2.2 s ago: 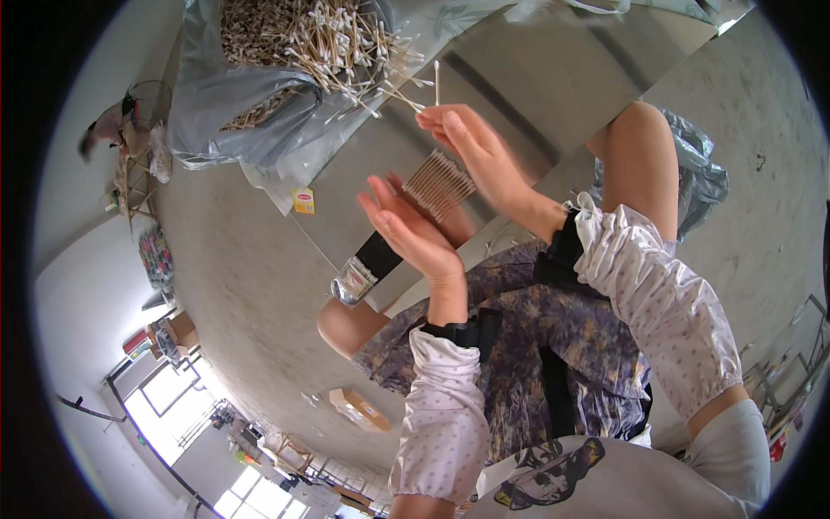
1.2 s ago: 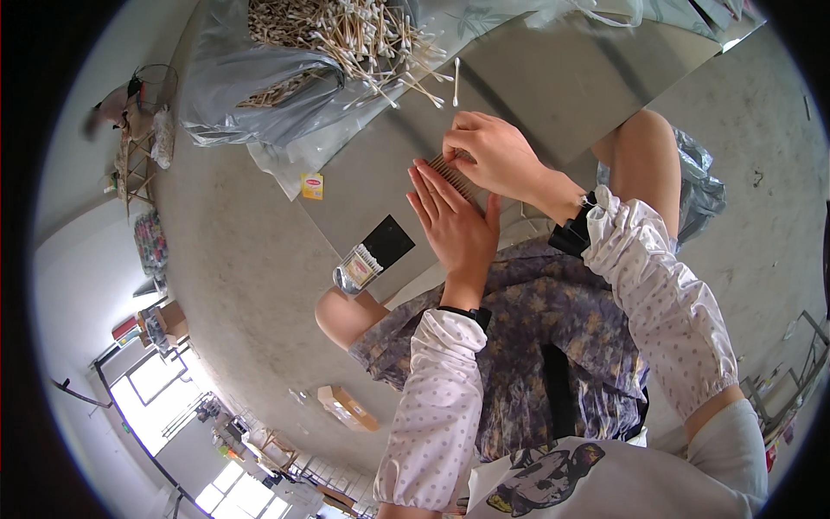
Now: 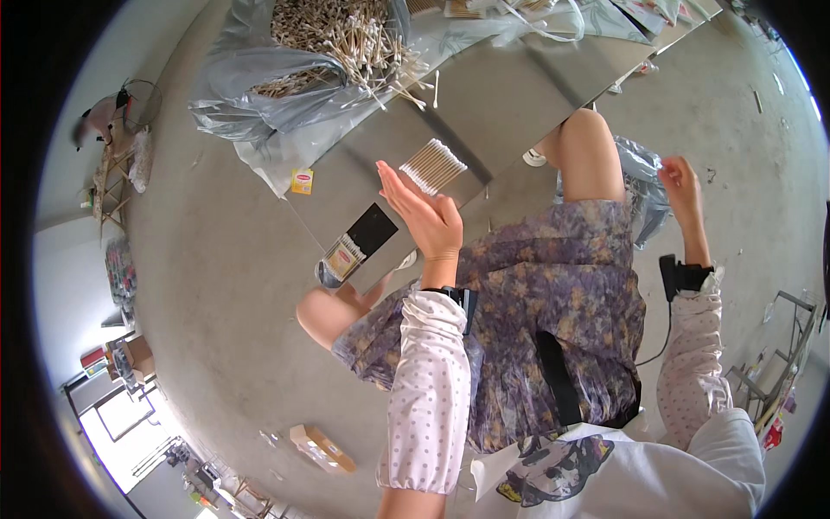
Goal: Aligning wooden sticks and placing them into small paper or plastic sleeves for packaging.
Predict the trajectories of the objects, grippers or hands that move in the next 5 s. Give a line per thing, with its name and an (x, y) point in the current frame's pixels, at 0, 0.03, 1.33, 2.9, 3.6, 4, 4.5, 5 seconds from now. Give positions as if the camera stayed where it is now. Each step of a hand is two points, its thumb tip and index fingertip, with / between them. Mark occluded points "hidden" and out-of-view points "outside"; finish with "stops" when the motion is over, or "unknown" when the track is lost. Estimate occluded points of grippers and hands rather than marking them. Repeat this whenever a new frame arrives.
right hand: (657, 173)/(660, 167) (647, 166)/(650, 158) (470, 158)/(464, 164) (466, 153)/(454, 157) (458, 145)/(449, 150) unknown

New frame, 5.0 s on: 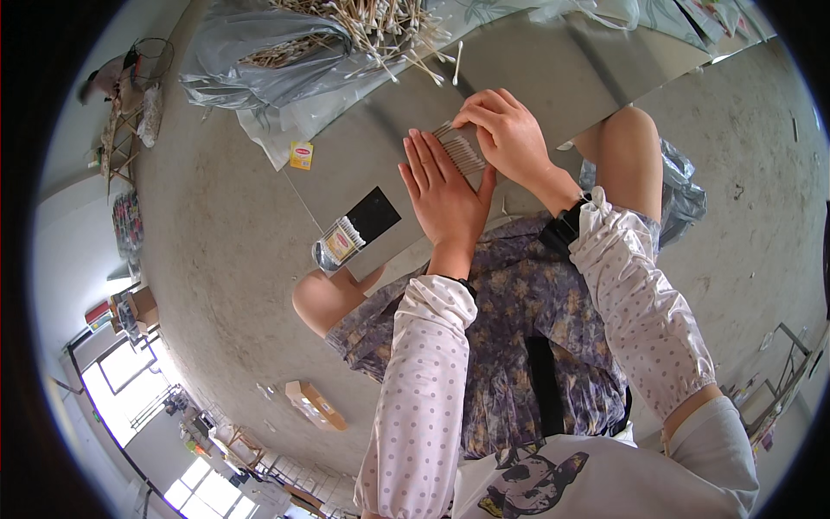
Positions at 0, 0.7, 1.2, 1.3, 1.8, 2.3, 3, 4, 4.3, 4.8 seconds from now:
row of wooden cotton swabs: (462, 152) (462, 156) (445, 164) (446, 165) (397, 195) (387, 203) (383, 206) (383, 208) (386, 206) (395, 198)
loose wooden cotton swab: (444, 128) (446, 110) (475, 84) stops
right hand: (480, 125)/(463, 126) (467, 101)/(463, 102) (442, 124)/(429, 92) (447, 128)/(426, 96) (394, 162)/(364, 138) (380, 167)/(360, 144) (384, 167)/(360, 145) (383, 173)/(360, 154) (378, 176)/(359, 152) (390, 162)/(361, 141)

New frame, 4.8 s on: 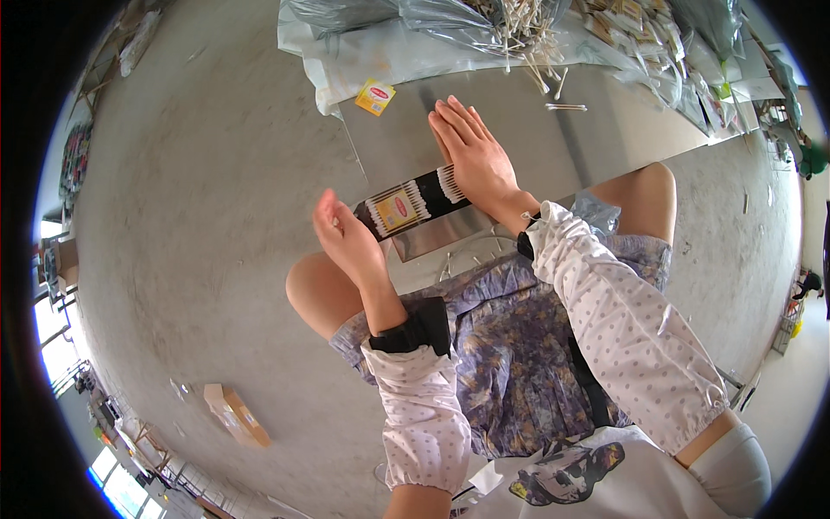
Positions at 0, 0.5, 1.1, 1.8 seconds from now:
row of wooden cotton swabs: (453, 183) (433, 194) (429, 191) (424, 186)
clear plastic sleeve with yellow label: (394, 210) (399, 207) (403, 200) (408, 192)
left hand: (333, 202)/(330, 191) (362, 179)/(376, 197) (371, 173)/(386, 188) (366, 179)/(348, 171)
right hand: (457, 145)/(436, 113) (435, 153)/(419, 122) (392, 171)/(373, 143) (764, 423)/(782, 374)

